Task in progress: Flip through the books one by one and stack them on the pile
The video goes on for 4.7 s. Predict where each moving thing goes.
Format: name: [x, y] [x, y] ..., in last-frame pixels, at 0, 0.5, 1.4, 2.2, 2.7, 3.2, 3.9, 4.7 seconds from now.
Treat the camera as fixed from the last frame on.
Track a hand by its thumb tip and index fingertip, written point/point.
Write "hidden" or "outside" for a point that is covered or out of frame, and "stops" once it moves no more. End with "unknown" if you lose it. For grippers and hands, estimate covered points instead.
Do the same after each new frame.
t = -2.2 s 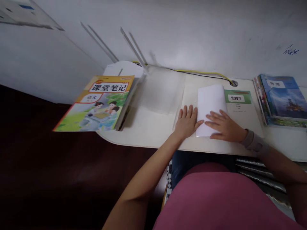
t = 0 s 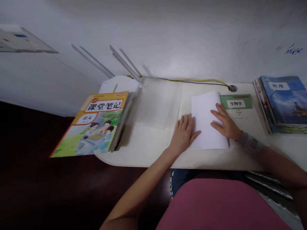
left hand: [199, 133]/[194, 119] [185, 137]/[178, 122] stops
right hand: [212, 124]/[210, 112] [213, 127]/[212, 112] [210, 132]/[208, 113] [210, 116]/[210, 100] [207, 117]/[208, 102] [206, 117]/[208, 102] [209, 153]/[212, 124] [207, 114]/[212, 99]

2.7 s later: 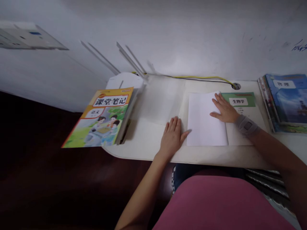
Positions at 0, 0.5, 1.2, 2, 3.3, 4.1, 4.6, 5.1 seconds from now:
left hand: [188, 133]/[180, 119] [187, 133]/[180, 119] [187, 134]/[180, 119] [187, 133]/[180, 119] [198, 144]/[186, 125] [195, 142]/[186, 123] [197, 125]/[187, 110] [197, 161]/[186, 142]
right hand: [210, 115]/[211, 99] [208, 114]/[210, 99] [210, 149]/[215, 121] [209, 111]/[215, 96] [195, 131]/[190, 117] [183, 104]/[180, 95] [186, 102]/[181, 95] [185, 104]/[178, 100]

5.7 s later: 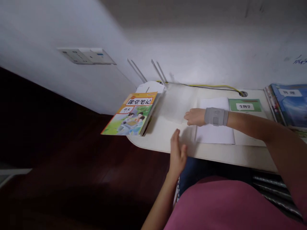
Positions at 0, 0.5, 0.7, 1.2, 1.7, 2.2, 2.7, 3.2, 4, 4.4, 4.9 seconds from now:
green biology textbook with monkeys: [231, 121] [249, 116] [252, 117] [245, 121] [234, 122] [236, 122] [236, 120] [234, 122] stops
clear plastic book cover: [227, 121] [253, 117] [256, 117] [248, 122] [236, 123] [237, 122] [236, 121] stops
left hand: [185, 144]/[181, 130] [241, 109]/[236, 100] [257, 113]/[249, 102] [254, 122]/[245, 110] [247, 133]/[241, 117] [249, 138]/[245, 119] [257, 146]/[255, 124] unknown
right hand: [194, 121]/[193, 124] [266, 106]/[257, 107] [282, 117]/[274, 114] [275, 125]/[264, 119] [257, 132]/[255, 120] [257, 130]/[251, 126] [252, 108]/[247, 107] [250, 104]/[246, 101] [229, 103]/[227, 97] [240, 128]/[239, 118] [247, 138]/[246, 126]

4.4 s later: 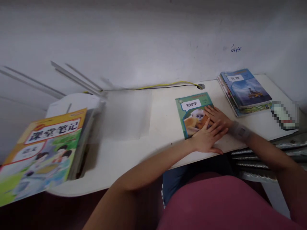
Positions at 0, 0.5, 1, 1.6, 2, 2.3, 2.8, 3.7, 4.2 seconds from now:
green biology textbook with monkeys: [198, 117] [198, 117] [198, 117] [201, 118] [202, 119] [221, 108] [252, 89] [260, 88] [233, 96]
clear plastic book cover: [198, 117] [198, 117] [198, 117] [201, 118] [202, 119] [221, 108] [252, 89] [260, 88] [233, 96]
left hand: [223, 151]/[227, 129] [194, 102]/[189, 95] [194, 140]/[189, 127] [191, 133]/[187, 127] [194, 140]/[187, 130] [209, 130]/[202, 120] unknown
right hand: [206, 122]/[203, 112] [213, 129]/[210, 118] [213, 129]/[212, 118] [218, 131]/[216, 118] [222, 128]/[219, 118] [242, 122]/[238, 116] [269, 96]/[263, 94] [239, 103]/[238, 95] [196, 124]/[193, 116]

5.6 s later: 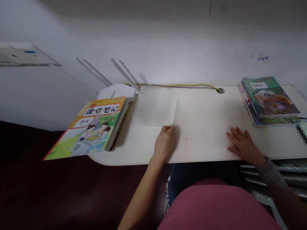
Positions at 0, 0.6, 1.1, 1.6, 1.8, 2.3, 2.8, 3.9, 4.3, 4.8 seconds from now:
yellow Chinese class notes book: [90, 127] [90, 127] [89, 127] [175, 119] [217, 115] [227, 116] [222, 119] [189, 110] [181, 125] [179, 125]
clear plastic book cover: [156, 114] [186, 121] [186, 121] [186, 121] [186, 121] [192, 121] [191, 122] [162, 125] stops
left hand: [172, 132]/[176, 129] [110, 126]/[100, 121] [50, 123]/[49, 142] unknown
right hand: [230, 145]/[226, 134] [227, 141]/[224, 128] [224, 145]/[220, 133] [213, 152]/[210, 134] [223, 141]/[223, 128] [235, 134]/[236, 125] [230, 134]/[229, 126] [193, 134]/[188, 111] [167, 143]/[163, 133] [166, 150]/[164, 133]

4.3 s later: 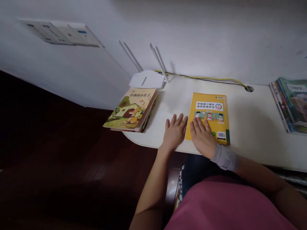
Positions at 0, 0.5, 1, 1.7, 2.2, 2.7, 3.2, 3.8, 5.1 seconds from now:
yellow Chinese class notes book: [209, 118] [206, 118] [205, 118] [205, 117] [209, 117] [211, 115] [216, 119] [219, 119] [219, 119]
left hand: [186, 126]/[186, 118] [182, 127]/[185, 121] [199, 132]/[189, 119] [193, 127]/[186, 114] [224, 140]/[214, 115] [223, 139]/[223, 122] [249, 151]/[248, 133] [258, 155]/[255, 134] [263, 159]/[259, 138]
right hand: [194, 133]/[190, 123] [192, 139]/[191, 123] [222, 139]/[223, 123] [220, 138]/[222, 123] [216, 129]/[221, 137] [229, 127]/[231, 133] [256, 139]/[254, 127] [256, 150]/[255, 135] [262, 143]/[261, 132]

